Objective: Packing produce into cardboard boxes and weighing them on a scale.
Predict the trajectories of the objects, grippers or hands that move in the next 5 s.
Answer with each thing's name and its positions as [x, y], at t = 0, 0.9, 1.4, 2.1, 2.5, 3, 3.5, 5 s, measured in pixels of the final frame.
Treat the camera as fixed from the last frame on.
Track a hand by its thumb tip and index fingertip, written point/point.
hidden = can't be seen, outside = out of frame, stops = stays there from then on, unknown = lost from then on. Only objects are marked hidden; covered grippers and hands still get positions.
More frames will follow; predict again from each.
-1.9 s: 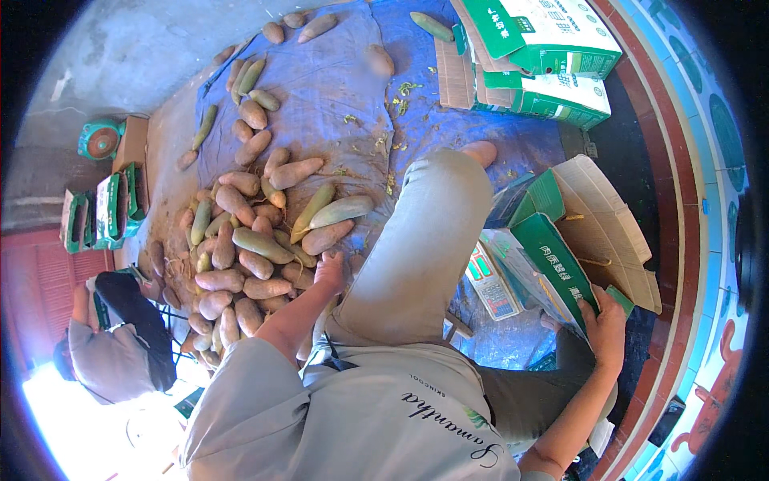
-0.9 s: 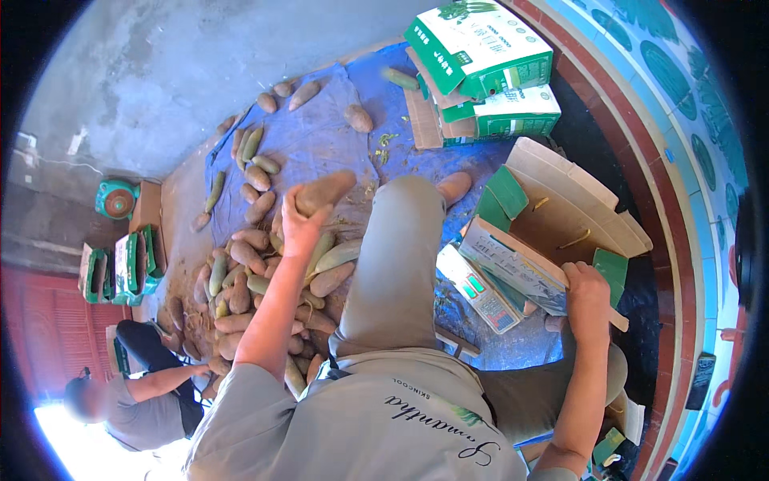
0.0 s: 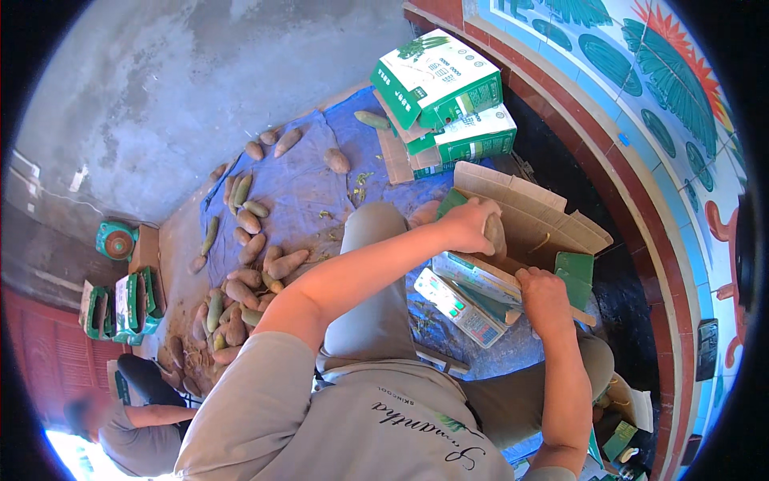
small greyish radish: [346, 327] [346, 327] [346, 327] [346, 327] [352, 333] [355, 342] [347, 345] hidden
left hand: [493, 252]/[498, 213] [407, 195]/[411, 187] [334, 281]/[331, 281] [358, 335]/[357, 328] [359, 348]/[361, 330] [359, 356]/[358, 336] [366, 360]/[359, 353] [477, 216]/[478, 204]
right hand: [528, 288]/[526, 283] [539, 277]/[538, 278] [540, 280]/[542, 277] [541, 276]/[541, 271] [545, 277]/[544, 270] [546, 275]/[549, 270] [542, 275]/[543, 269] [535, 277]/[535, 273]

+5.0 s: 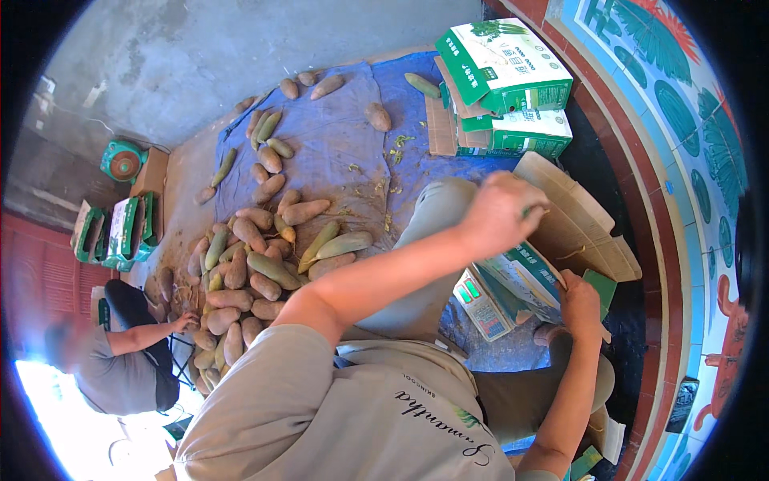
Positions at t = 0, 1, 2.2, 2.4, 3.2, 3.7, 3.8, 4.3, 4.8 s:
green and white cardboard box: [555, 243] [544, 240] [545, 238] [547, 245] [554, 260] [556, 253] [556, 253] [552, 251] [551, 249]
curved green radish: [273, 271] [273, 271] [285, 276] [308, 268] [545, 228] hidden hidden hidden hidden
left hand: [539, 215]/[543, 204] [284, 315]/[279, 292] [295, 283]/[283, 272] [308, 265]/[292, 261] [534, 229]/[529, 201] [521, 207]/[533, 196] [473, 183]/[484, 170] [344, 227]/[340, 225] [328, 264]/[324, 263]

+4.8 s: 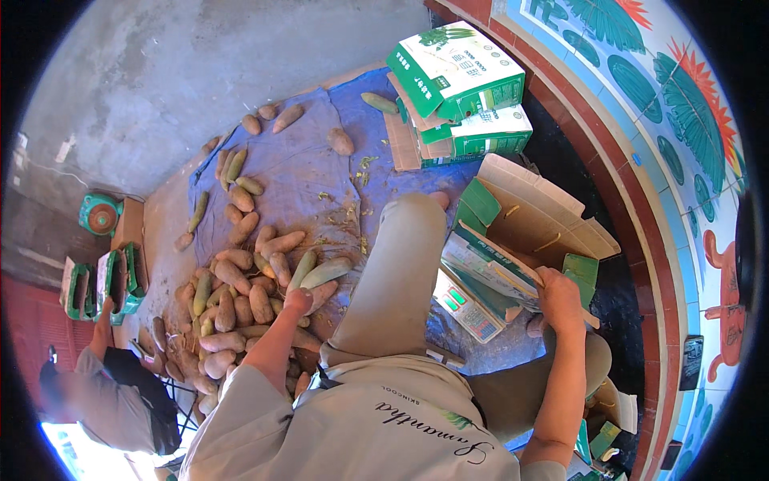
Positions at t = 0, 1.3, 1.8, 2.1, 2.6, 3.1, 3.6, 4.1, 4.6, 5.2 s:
thick brown radish: hidden [263, 347] [263, 347] [263, 347] [265, 348] [299, 308] [359, 154] [522, 236] [520, 254] hidden
left hand: [312, 294]/[309, 294] [309, 323]/[306, 324] [308, 360]/[306, 350] [300, 358]/[297, 346] [293, 355]/[293, 345] [296, 301]/[290, 292] [326, 158]/[315, 139] [512, 213]/[509, 198] [342, 226]/[340, 219] [303, 380]/[304, 371]
right hand: [544, 285]/[543, 280] [548, 285]/[545, 281] [550, 280]/[548, 276] [549, 280]/[549, 276] [549, 277]/[551, 274] [544, 283]/[544, 278] [531, 297]/[529, 288] [529, 291]/[527, 285] [540, 287]/[537, 283] [549, 285]/[547, 275]

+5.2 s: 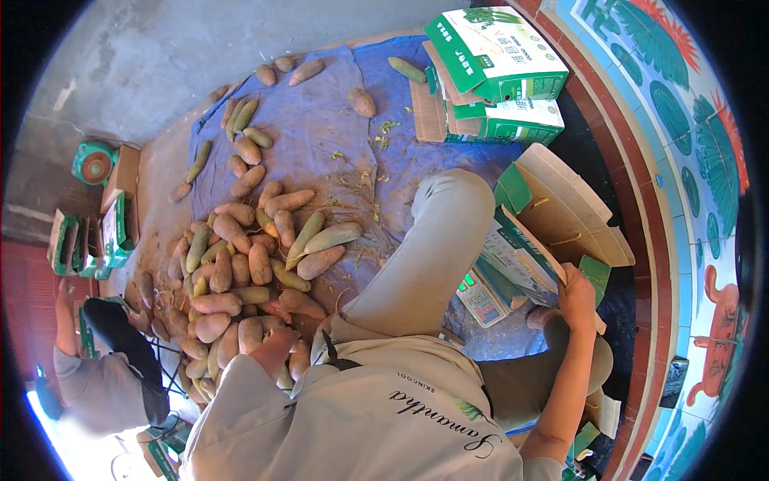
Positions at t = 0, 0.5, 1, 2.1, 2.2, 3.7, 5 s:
muddy brown radish: hidden hidden [280, 370] [337, 266] [340, 264] [534, 248] [534, 248]
left hand: [296, 347]/[298, 337] [301, 356]/[294, 344] [292, 337]/[287, 324] [325, 277]/[310, 260] [329, 277]/[314, 261] [338, 268]/[340, 254] [360, 150]/[350, 147]
right hand: [564, 282]/[563, 272] [565, 278]/[567, 271] [564, 279]/[564, 271] [559, 286]/[559, 273] [559, 287]/[560, 274] [545, 290]/[551, 273] [520, 301]/[538, 268]

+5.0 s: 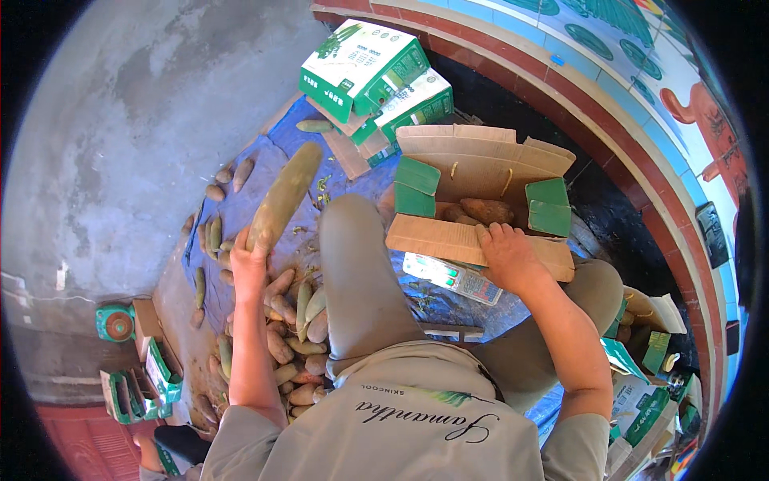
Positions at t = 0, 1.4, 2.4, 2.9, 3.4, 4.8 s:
long green radish: [286, 195] [470, 200] stops
plump brown radish: [317, 364] [317, 364] [328, 364] [331, 363] [331, 367] [460, 206]
left hand: [268, 231]/[267, 231] [297, 282]/[294, 280] [352, 379]/[354, 366] [352, 373]/[351, 370] [350, 377]/[342, 365] [421, 194]/[422, 166]
right hand: [489, 268]/[486, 228] [494, 259]/[488, 225] [503, 246]/[494, 215] unknown

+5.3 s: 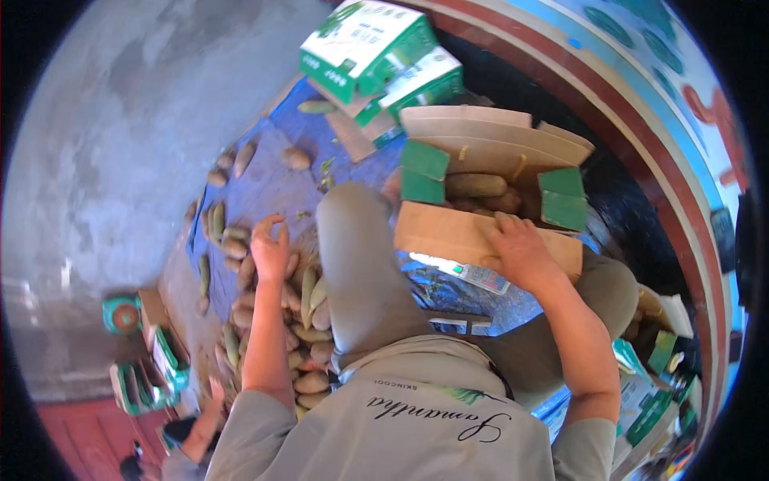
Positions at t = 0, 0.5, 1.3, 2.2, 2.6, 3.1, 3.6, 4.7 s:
green and white cardboard box: [493, 192] [477, 190] [486, 187] [493, 188] stops
left hand: [283, 227]/[282, 221] [342, 356]/[338, 352] [355, 376]/[349, 361] [383, 374]/[378, 357] [378, 345]/[375, 326] [378, 333]/[373, 315] unknown
right hand: [491, 265]/[489, 226] [503, 262]/[494, 213] [505, 263]/[500, 208] [507, 267]/[503, 211] [504, 270]/[504, 214] [499, 270]/[498, 215] [497, 269]/[497, 216] [485, 267]/[489, 216]

